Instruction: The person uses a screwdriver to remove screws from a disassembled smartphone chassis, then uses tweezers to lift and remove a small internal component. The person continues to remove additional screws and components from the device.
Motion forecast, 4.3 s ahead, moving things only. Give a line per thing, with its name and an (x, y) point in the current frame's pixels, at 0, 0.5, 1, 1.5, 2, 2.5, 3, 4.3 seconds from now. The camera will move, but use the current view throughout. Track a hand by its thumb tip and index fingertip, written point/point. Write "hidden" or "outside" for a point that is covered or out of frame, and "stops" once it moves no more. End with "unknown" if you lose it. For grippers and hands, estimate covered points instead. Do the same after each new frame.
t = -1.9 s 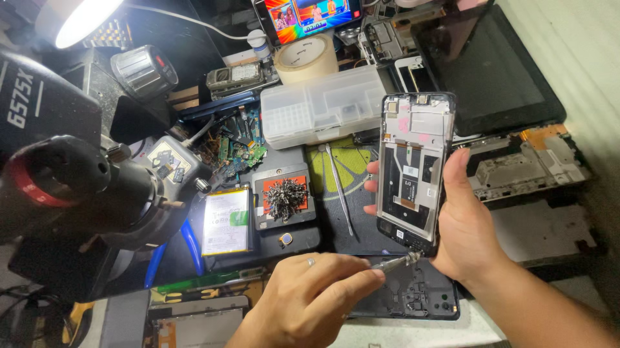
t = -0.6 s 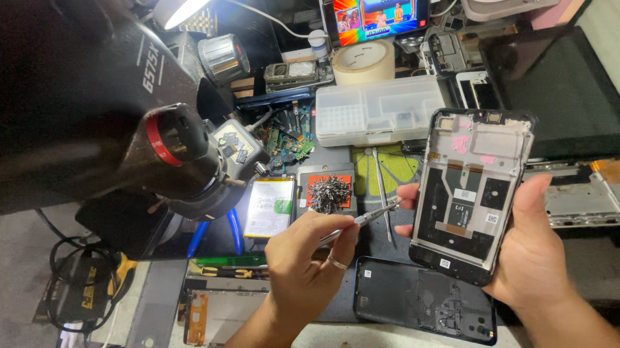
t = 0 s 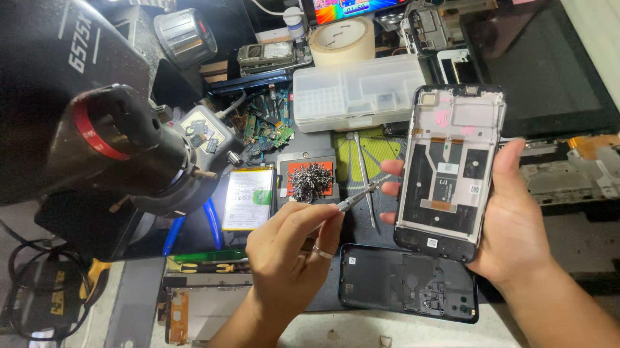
open smartphone chassis: (449, 172) (519, 143) (502, 174) (492, 176) (494, 225) outside outside (381, 253)
silver screwdriver with red cap: (349, 202) (336, 203) (324, 270) (347, 220) (333, 159) (354, 181) (349, 243) (310, 259)
black loudspeaker module cover: (434, 245) (464, 210) (494, 198) (476, 211) (490, 256) hidden hidden hidden
left hand: (337, 216)/(328, 206) (325, 214)/(318, 206) (310, 287)/(289, 298) (314, 247)/(316, 240) (321, 179)/(317, 173) (330, 196)/(334, 192) (333, 241)/(328, 234) (306, 270)/(301, 262)
right hand: (525, 136)/(417, 138) (595, 126)/(499, 107) (516, 141)/(495, 129) (489, 169)/(470, 133) (489, 202)/(458, 174) outside outside (388, 273)/(360, 242)

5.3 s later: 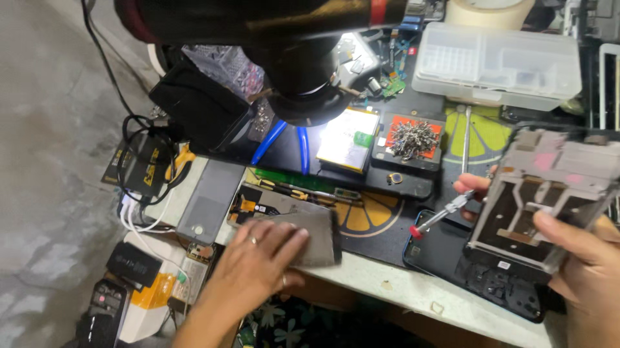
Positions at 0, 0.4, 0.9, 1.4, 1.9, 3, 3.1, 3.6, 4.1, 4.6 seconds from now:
open smartphone chassis: (542, 198) (556, 193) (564, 191) (564, 191) (565, 192) (560, 192) (560, 192) (563, 192) (567, 192) (594, 183)
silver screwdriver with red cap: (448, 210) (468, 206) (467, 205) (467, 203) (465, 203) (472, 203) (472, 204) (470, 205) (467, 202) (485, 187)
gray display panel with orange flex cable: (300, 237) (292, 231) (294, 230) (298, 238) (260, 185) (189, 195) (196, 197) (215, 193) (210, 203) (210, 203)
black loudspeaker module cover: (506, 266) (521, 260) (520, 259) (520, 257) (520, 259) (526, 262) (524, 260) (525, 261) (520, 261) (530, 245)
left hand: (303, 282)/(305, 227) (285, 276)/(299, 224) (280, 273)/(303, 215) (283, 268)/(306, 222) (240, 233)/(252, 179) (211, 220)/(178, 191) (221, 217)/(189, 189) (232, 207)/(203, 181) (346, 243)/(331, 236) (460, 159)/(469, 161)
right hand: (528, 211)/(497, 171) (559, 202)/(518, 159) (564, 199)/(516, 161) (570, 199)/(522, 157) (571, 200)/(523, 153) (593, 200)/(523, 163) (592, 198)/(525, 160) (591, 202)/(525, 161) (593, 192)/(529, 153) outside/(563, 140)

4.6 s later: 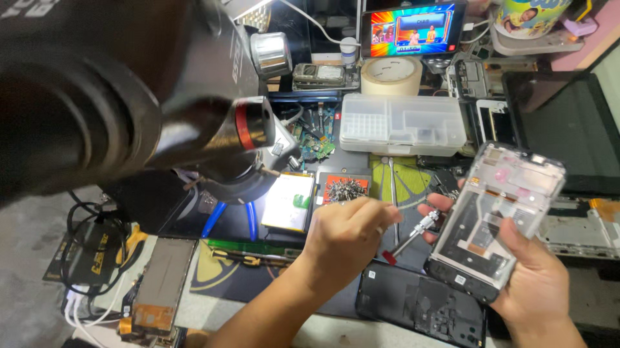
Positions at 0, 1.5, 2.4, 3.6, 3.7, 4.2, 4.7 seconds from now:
open smartphone chassis: (494, 220) (544, 178) (564, 216) (548, 270) (552, 250) (544, 269) (538, 256)
silver screwdriver with red cap: (417, 232) (414, 182) (403, 206) stops
black loudspeaker module cover: (460, 281) (489, 236) (469, 236) (463, 250) (466, 241) (461, 245) (436, 230)
left hand: (386, 215)/(392, 217) (395, 203)/(396, 188) (458, 256)/(423, 227) (453, 250)/(426, 223) (457, 257)/(429, 225) (463, 259)/(435, 225) (445, 252)/(424, 222)
right hand: (516, 216)/(467, 184) (608, 176)/(502, 147) outside/(538, 178) (565, 315)/(489, 208) (579, 314)/(525, 195) (547, 308)/(509, 199) (564, 318)/(488, 193)

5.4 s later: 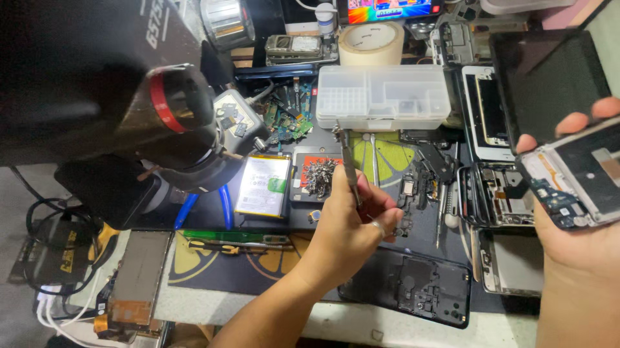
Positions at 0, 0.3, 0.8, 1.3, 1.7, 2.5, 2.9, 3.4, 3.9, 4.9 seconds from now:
open smartphone chassis: (586, 174) (585, 149) (570, 143) (494, 153) (470, 159) (490, 163) (492, 177) (496, 178) (489, 180) (461, 174)
silver screwdriver with red cap: (349, 169) (378, 169) (423, 231) (394, 199) (386, 235) (441, 287) (436, 280) (439, 286) (448, 291) (420, 276)
black loudspeaker module cover: (407, 198) (415, 211) (399, 270) stops
left hand: (396, 212)/(367, 194) (404, 224)/(379, 199) (379, 257)/(388, 240) (415, 243)/(377, 208) (408, 235)/(376, 235) (421, 238)/(413, 240) (425, 236)/(408, 242) (427, 244)/(411, 247) (424, 257)/(419, 256) (428, 231)/(406, 234)
right hand: outside/(596, 139) outside/(599, 117) outside/(559, 121) (577, 147)/(463, 129) (545, 150)/(439, 137) (546, 200)/(441, 152) (525, 239)/(439, 161) (534, 239)/(444, 163) (518, 236)/(437, 167) (528, 174)/(429, 153)

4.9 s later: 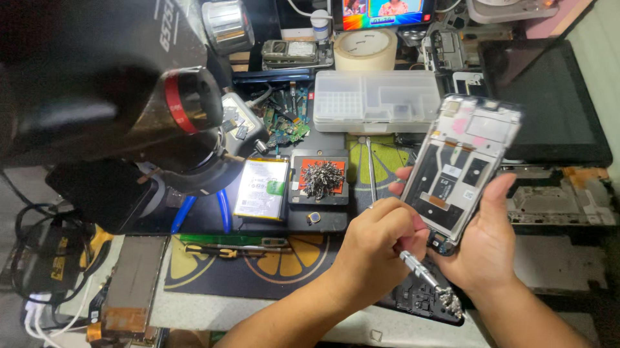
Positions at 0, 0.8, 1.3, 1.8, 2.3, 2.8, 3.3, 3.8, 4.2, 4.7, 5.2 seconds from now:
open smartphone chassis: (458, 174) (434, 178) (435, 180) (431, 179) (435, 178) (442, 169) (437, 175) (418, 173) (418, 176) (441, 186) (432, 171)
silver screwdriver with red cap: (421, 274) (423, 323) (429, 326) (417, 305) (413, 302) (382, 255) (375, 253) (352, 241) (350, 239) (379, 277) (334, 213)
left hand: (428, 229)/(407, 232) (422, 273)/(412, 267) (434, 273)/(419, 271) (426, 250)/(422, 245) (436, 249)/(407, 251) (424, 248)/(369, 234) (419, 255)/(362, 238) (405, 249)/(349, 232) (399, 247)/(346, 231) (401, 250)/(363, 242) (394, 222)/(377, 237)
right hand: (523, 173)/(427, 154) (489, 169)/(408, 169) (494, 166)/(407, 167) (489, 166)/(405, 168) (490, 167)/(406, 167) (471, 186)/(414, 163) (451, 195)/(425, 167) (430, 202)/(431, 153) (431, 207)/(438, 147) (544, 169)/(468, 128) (440, 192)/(461, 134)

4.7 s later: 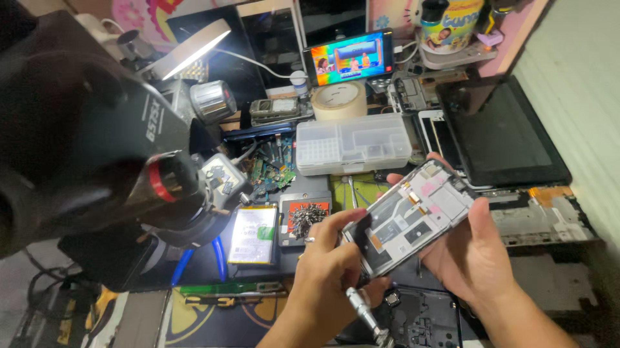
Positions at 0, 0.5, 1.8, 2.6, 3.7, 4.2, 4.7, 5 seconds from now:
open smartphone chassis: (407, 217) (401, 203) (442, 211) (451, 205) (462, 199) (464, 199) (465, 190) (466, 190)
silver screwdriver with red cap: (363, 311) (316, 252) (309, 305) (347, 265) (300, 304) (294, 319) (286, 336) (286, 336)
silver tweezers: (354, 195) (354, 195) (354, 195) (354, 195) (354, 195) (354, 195) (354, 195) (347, 220)
left hand: (381, 282)/(344, 279) (373, 255)/(360, 271) (358, 244)/(338, 261) (376, 280)/(342, 257) (291, 317)/(283, 310) (329, 300)/(327, 292) (365, 269)/(360, 265) (340, 215)/(334, 206)
right hand: (485, 195)/(425, 161) (412, 221)/(422, 166) (465, 194)/(418, 168) (519, 177)/(433, 169) (499, 175)/(450, 158) (529, 180)/(447, 158) (529, 170)/(448, 153) (527, 171)/(446, 150)

